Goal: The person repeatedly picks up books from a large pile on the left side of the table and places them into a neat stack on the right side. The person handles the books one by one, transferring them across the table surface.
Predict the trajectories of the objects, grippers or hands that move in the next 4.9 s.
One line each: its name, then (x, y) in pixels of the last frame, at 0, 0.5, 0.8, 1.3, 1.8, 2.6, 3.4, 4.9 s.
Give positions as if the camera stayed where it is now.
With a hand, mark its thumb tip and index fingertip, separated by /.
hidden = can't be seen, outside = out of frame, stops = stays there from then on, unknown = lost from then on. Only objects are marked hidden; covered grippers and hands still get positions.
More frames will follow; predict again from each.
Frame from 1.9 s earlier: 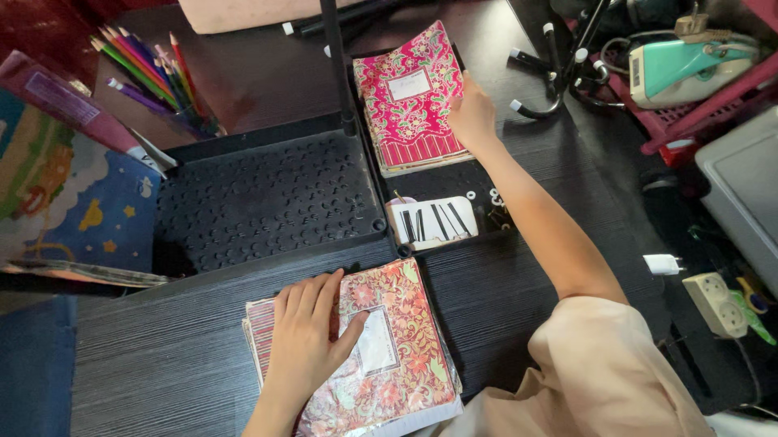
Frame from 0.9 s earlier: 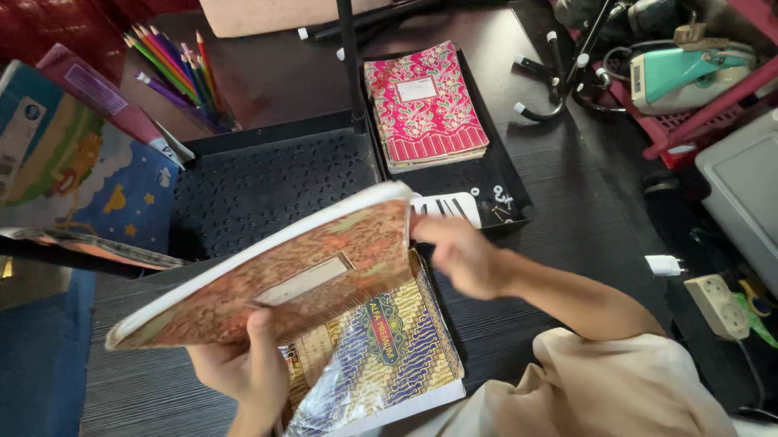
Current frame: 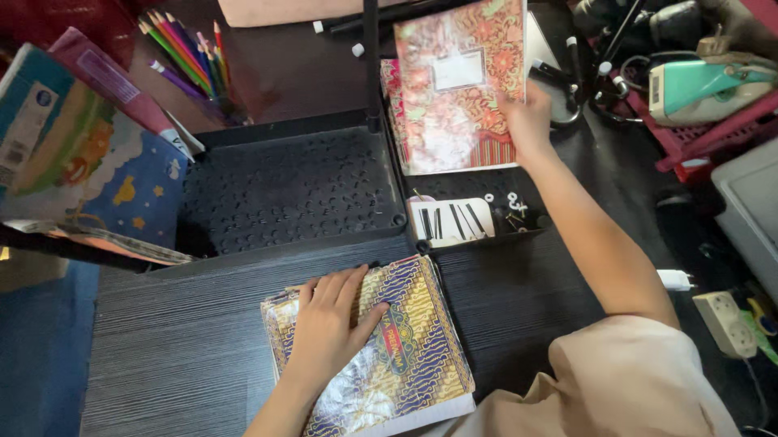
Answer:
orange floral batik notebook: (461, 85) (441, 102) (437, 100) (445, 106) (445, 106) (445, 106) hidden hidden
yellow and purple striped batik notebook: (371, 348) (371, 348) (371, 348) (369, 348) (374, 293) (376, 252) (447, 98) (452, 107)
maroon fan-pattern batik notebook: hidden hidden hidden hidden (379, 382) (379, 382) (379, 382) (361, 325)
left hand: (384, 307)/(362, 267) (387, 305)/(365, 264) (386, 303)/(365, 264) (381, 300)/(364, 271) (317, 292)/(278, 283) (367, 315)/(336, 290) (398, 318)/(372, 267) (337, 331)/(291, 338)
right hand: (496, 93)/(495, 85) (474, 101)/(487, 82) (471, 107)/(473, 80) (414, 220)/(406, 189) (463, 281)/(492, 220) (456, 252)/(452, 232) (478, 85)/(489, 70) (420, 311)/(416, 293)

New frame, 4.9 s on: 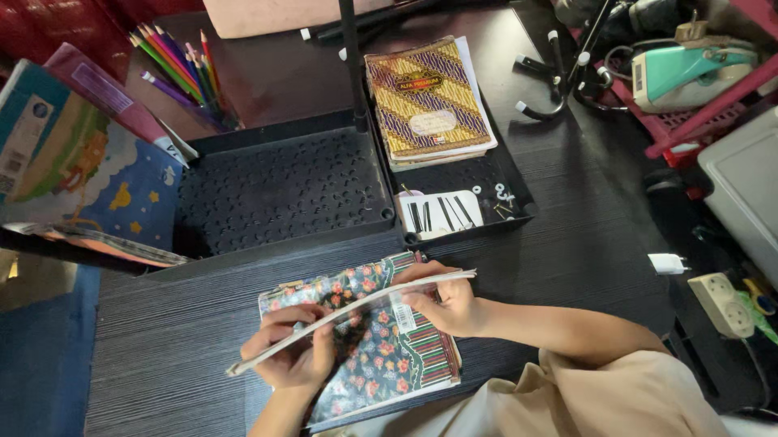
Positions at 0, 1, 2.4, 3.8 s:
maroon fan-pattern batik notebook: (350, 313) (426, 87) (421, 96) hidden
dark green notebook with orange flowers: (367, 354) (367, 354) (352, 307) (424, 93)
left hand: (329, 321)/(284, 328) (371, 287)/(355, 263) (315, 323)/(274, 322) (372, 295)/(353, 265)
right hand: (409, 299)/(405, 282) (455, 91)/(465, 79) (399, 307)/(394, 286) (449, 88)/(458, 85)

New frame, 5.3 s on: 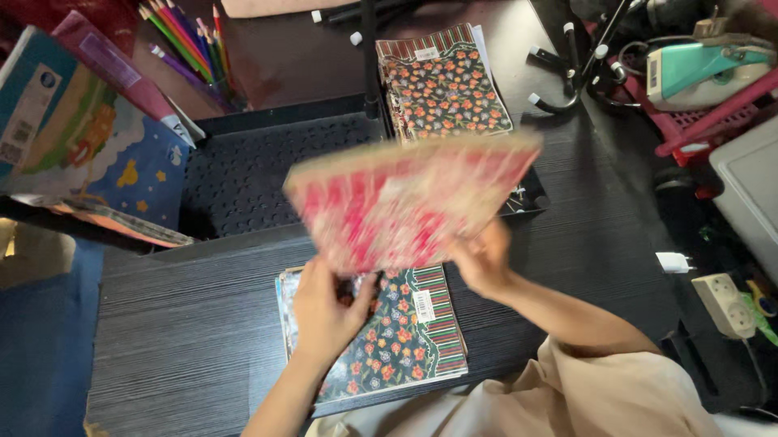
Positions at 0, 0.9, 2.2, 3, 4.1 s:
faded pink floral batik notebook: (407, 204) (443, 77) (404, 93) hidden hidden
dark green notebook with orange flowers: (379, 334) (374, 330) (509, 70) (439, 84) (425, 41)
maroon fan-pattern batik notebook: hidden hidden (369, 327) (364, 329) (434, 155)
left hand: (370, 281)/(345, 263) (384, 289)/(362, 267) (389, 286)/(369, 252) (383, 285)/(364, 259) (375, 287)/(348, 248)
right hand: (449, 232)/(455, 210) (468, 89)/(469, 71) (532, 95)/(547, 61) (476, 98)/(483, 60) (487, 166)/(497, 131)

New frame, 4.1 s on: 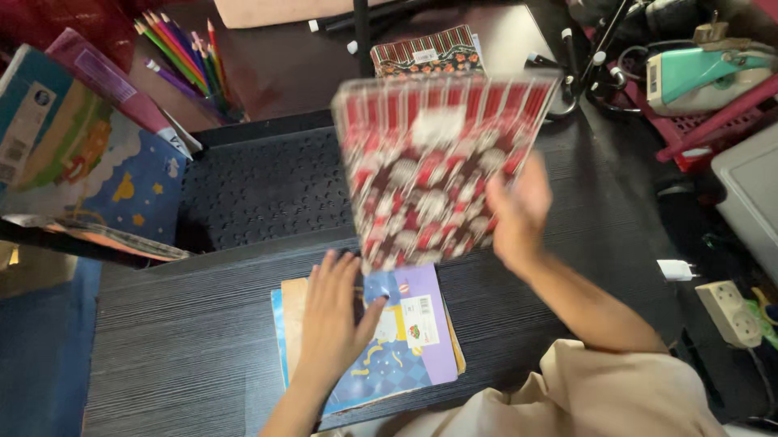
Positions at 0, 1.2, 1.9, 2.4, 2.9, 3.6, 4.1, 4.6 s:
maroon fan-pattern batik notebook: (438, 170) (440, 90) (449, 95) stops
purple and blue cartoon notebook: (374, 336) (370, 330) (213, 204) (166, 147) (107, 144) (23, 161) stops
blue notebook with palm island picture: (278, 334) (278, 334) (278, 334) (278, 334) (278, 334) (345, 330) (352, 325) (195, 152)
left hand: (379, 302)/(351, 263) (390, 304)/(375, 262) (203, 265)/(171, 268) (202, 230)/(127, 224) (190, 214)/(134, 217) (375, 285)/(360, 250) (375, 287)/(351, 246) (165, 192)/(127, 182)
right hand: (492, 180)/(502, 145) (477, 85)/(483, 65) (338, 206)/(336, 144) (251, 137)/(236, 118) (183, 145)/(187, 134) (303, 189)/(295, 179) (417, 265)/(410, 252) (441, 280)/(439, 247)

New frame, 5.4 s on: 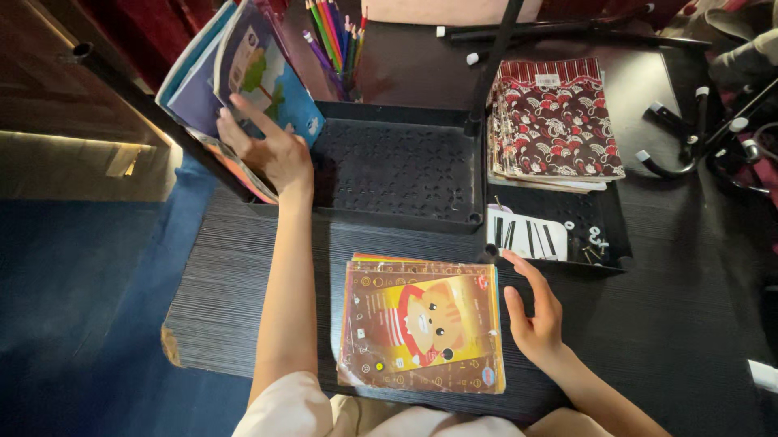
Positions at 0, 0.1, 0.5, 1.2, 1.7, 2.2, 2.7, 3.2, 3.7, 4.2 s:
blue notebook with palm island picture: (267, 83) (264, 83) (243, 93) (268, 94) (268, 94) (268, 94) (268, 94) hidden hidden hidden
brown notebook with cartoon cat: (422, 325) (422, 325) (422, 325) (423, 327) (449, 279) (328, 110) (280, 91) (243, 97) (255, 102) (255, 102)
yellow, orange and teal notebook: hidden hidden hidden (436, 330) (436, 330) (436, 330) (436, 330) (436, 330) (431, 323) (444, 306)
left hand: (265, 129)/(236, 98) (258, 131)/(246, 88) (303, 132)/(286, 92) (477, 296)/(468, 260) (403, 257)/(377, 249) (258, 143)/(242, 122) (263, 128)/(227, 96) (284, 146)/(282, 95) (461, 288)/(454, 265) (442, 270)/(429, 244)
right hand: (508, 287)/(516, 260) (508, 287)/(515, 260) (504, 287)/(509, 261) (509, 285)/(505, 273) (515, 318)/(498, 287) (500, 304)/(490, 273) (496, 304)/(487, 275) (496, 301)/(486, 274) (518, 294)/(499, 288) (535, 296)/(524, 271)

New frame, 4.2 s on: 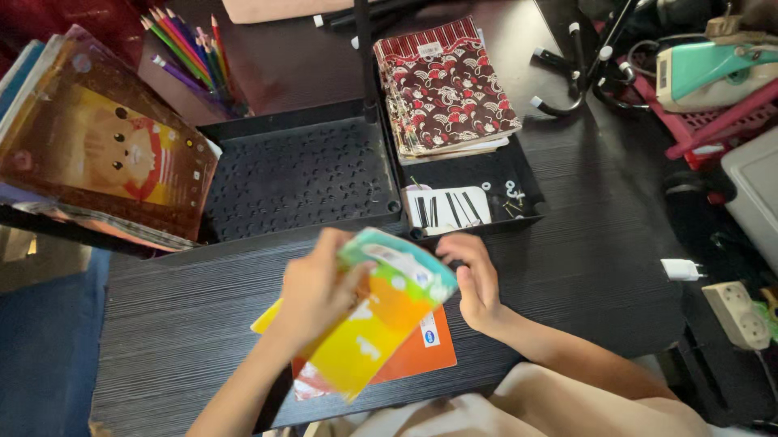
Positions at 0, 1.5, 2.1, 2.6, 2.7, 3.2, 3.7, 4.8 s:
yellow, orange and teal notebook: (361, 310) (117, 130) (101, 149) (101, 149) (101, 149) (101, 149) (101, 149) hidden
orange notebook with footballer cartoon: (407, 350) (407, 350) (407, 350) (355, 325) (358, 306) (328, 253) (162, 117) (116, 140)
left hand: (369, 269)/(350, 247) (159, 161)/(98, 145) (346, 223)/(341, 216) (392, 287)/(367, 256) (377, 273)/(346, 254) (302, 265)/(265, 279) (165, 127)/(136, 139) (224, 168)/(213, 142)
right hand: (461, 269)/(448, 247) (420, 279)/(417, 245) (438, 270)/(427, 259) (455, 259)/(447, 254) (473, 262)/(456, 243) (431, 271)/(426, 241) (432, 272)/(426, 241) (357, 233)/(336, 218)

